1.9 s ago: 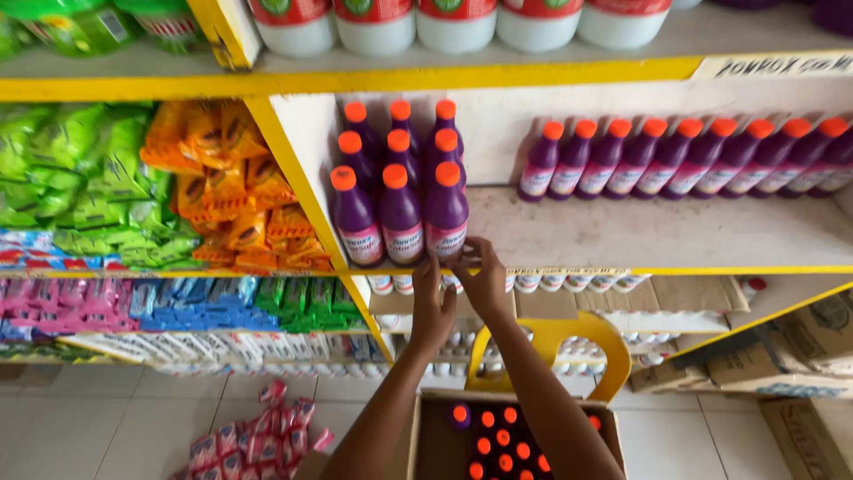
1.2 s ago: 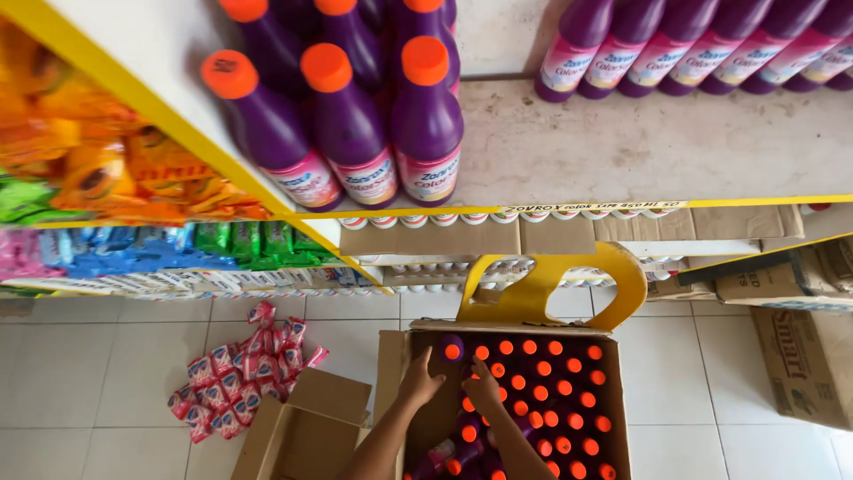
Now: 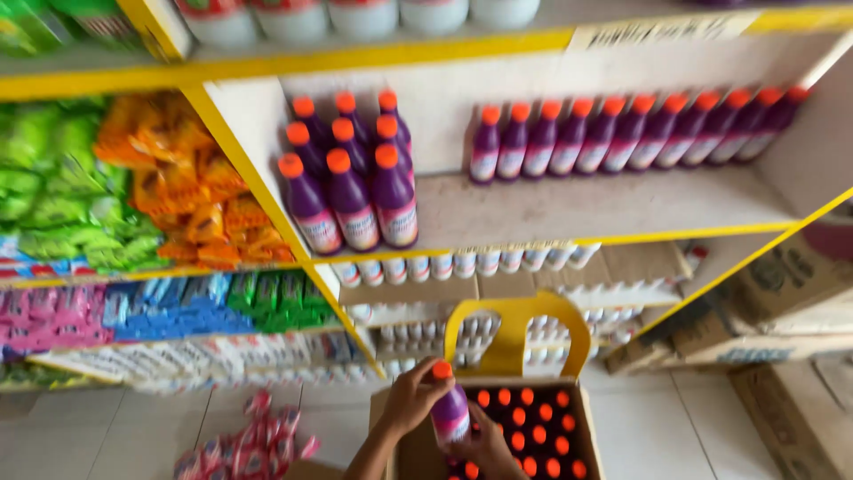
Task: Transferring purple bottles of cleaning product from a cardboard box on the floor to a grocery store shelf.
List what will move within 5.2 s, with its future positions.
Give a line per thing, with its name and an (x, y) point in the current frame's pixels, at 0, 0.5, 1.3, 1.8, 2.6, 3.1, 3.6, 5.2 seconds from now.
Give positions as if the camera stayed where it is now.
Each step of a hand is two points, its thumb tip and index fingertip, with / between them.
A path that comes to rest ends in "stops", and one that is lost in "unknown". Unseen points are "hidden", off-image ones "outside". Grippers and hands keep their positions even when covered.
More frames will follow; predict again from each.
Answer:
large purple bottle with orange cap: (449, 407) (530, 303) outside outside outside stops
left hand: (452, 382)/(448, 366) (544, 309)/(529, 270) outside outside (619, 150)/(580, 100) outside outside unknown
right hand: (447, 440)/(459, 399) (542, 341)/(558, 302) outside outside (670, 62)/outside (534, 451)/(530, 429) outside unknown

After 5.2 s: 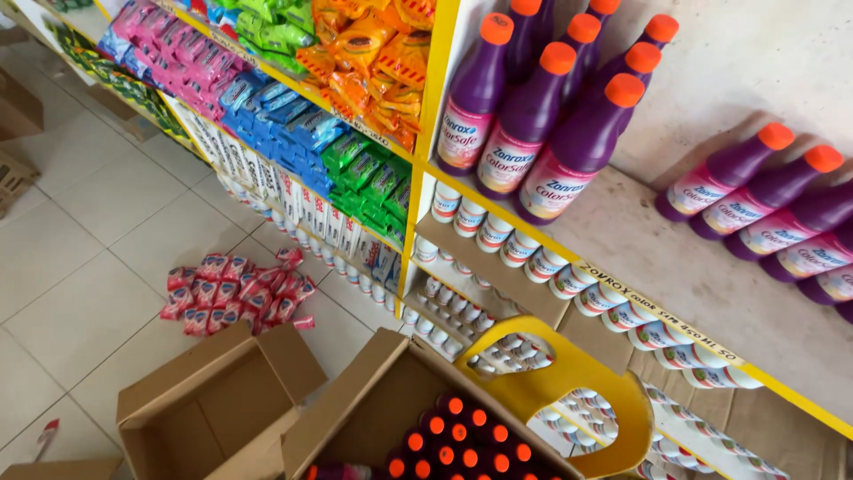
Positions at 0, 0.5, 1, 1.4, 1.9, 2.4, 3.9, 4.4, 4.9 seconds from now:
small purple bottle with orange cap: hidden hidden (507, 416) (654, 264) (651, 216) (648, 168) stops
small purple bottle with orange cap: (344, 473) (344, 473) (344, 473) (344, 473) (344, 473) (344, 473) (344, 473) (344, 473) (351, 448)

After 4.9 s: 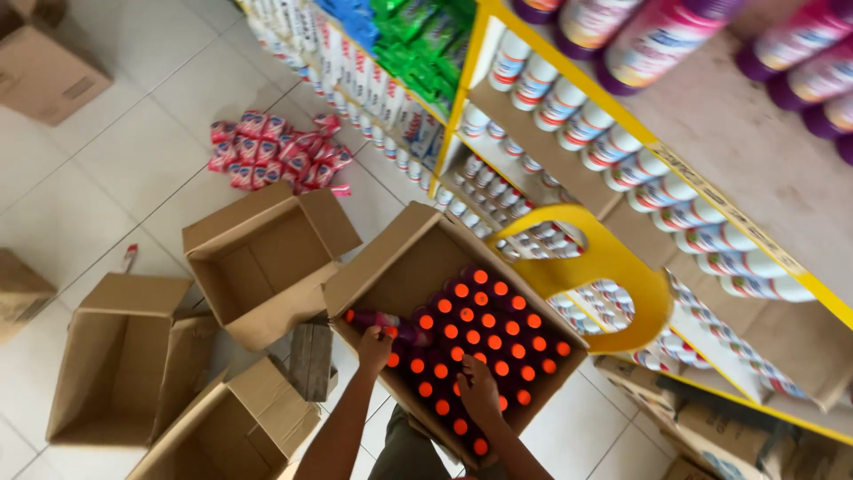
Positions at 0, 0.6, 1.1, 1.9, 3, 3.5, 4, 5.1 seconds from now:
small purple bottle with orange cap: (381, 325) (378, 335) (388, 331) (393, 332) (643, 242) (772, 91) (791, 8) outside
left hand: (393, 330)/(380, 325) (399, 338)/(391, 342) (406, 351)/(389, 332) (400, 345)/(394, 335) (589, 254)/(591, 209) (693, 124)/(720, 62) (694, 83)/(720, 27) (681, 72)/(711, 18)
right hand: (460, 375)/(467, 354) (390, 322)/(395, 310) (396, 344)/(398, 323) (397, 361)/(406, 329) (598, 272)/(637, 235) (703, 135)/(757, 98) (704, 91)/(744, 49) (700, 74)/(721, 34)

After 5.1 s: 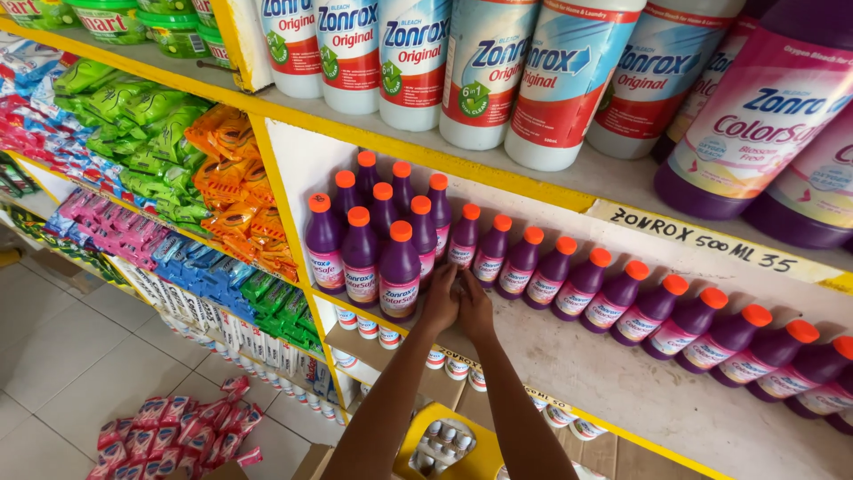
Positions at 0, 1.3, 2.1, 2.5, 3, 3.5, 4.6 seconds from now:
small purple bottle with orange cap: hidden outside outside outside (443, 468) (457, 323) (452, 254)
left hand: (455, 291)/(456, 261) outside outside outside (438, 476)/(431, 432) (455, 346)/(448, 316) (452, 304)/(440, 268)
right hand: (465, 291)/(465, 268) outside outside outside (447, 472)/(450, 428) (457, 339)/(464, 304) (457, 292)/(461, 271)

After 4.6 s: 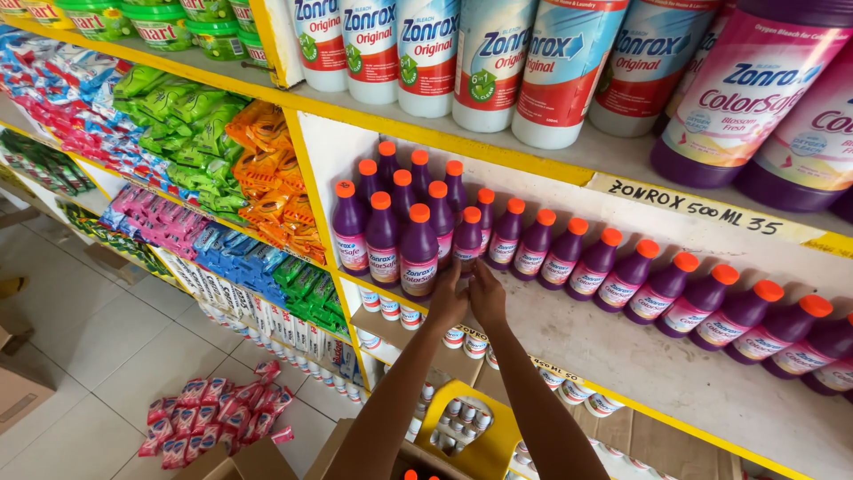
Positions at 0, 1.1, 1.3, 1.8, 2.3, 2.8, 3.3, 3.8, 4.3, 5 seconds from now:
small purple bottle with orange cap: hidden hidden outside outside outside outside (495, 414) (504, 302) (498, 268) (499, 254)
left hand: (469, 290)/(457, 255) outside outside outside outside outside (474, 428)/(471, 404) (488, 329)/(481, 300) (483, 300)/(477, 270) (484, 292)/(483, 259)
right hand: (474, 279)/(478, 258) outside outside outside outside outside (479, 430)/(490, 395) (494, 324)/(512, 295) (492, 295)/(509, 273) (491, 300)/(506, 270)

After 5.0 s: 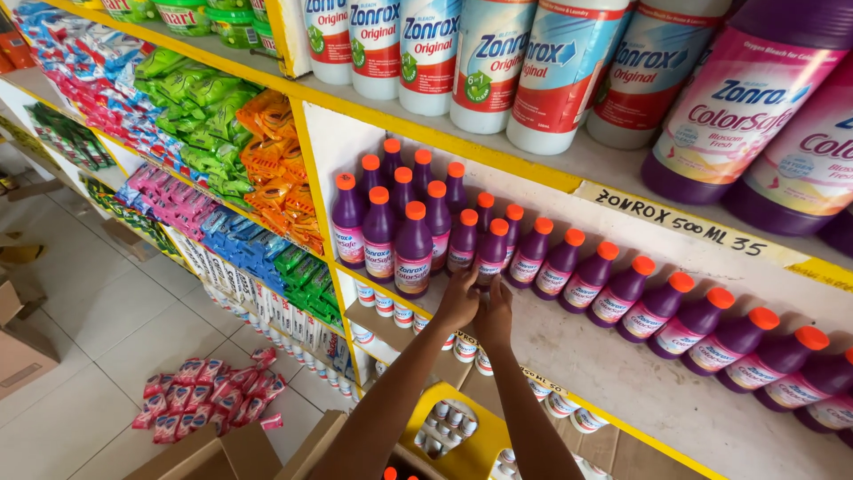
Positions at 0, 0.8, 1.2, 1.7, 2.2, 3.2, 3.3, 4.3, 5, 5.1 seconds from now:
small purple bottle with orange cap: hidden hidden outside outside outside outside (494, 447) (519, 282) (513, 266) (514, 265)
left hand: (476, 291)/(478, 259) outside outside outside outside outside/(458, 467) (471, 469)/(468, 450) (502, 319)/(500, 288) (503, 306)/(513, 281) (502, 306)/(503, 277)
right hand: (482, 299)/(499, 270) outside outside outside outside outside (479, 475)/(485, 438) (515, 318)/(532, 298) (510, 315)/(518, 286) (510, 315)/(520, 284)

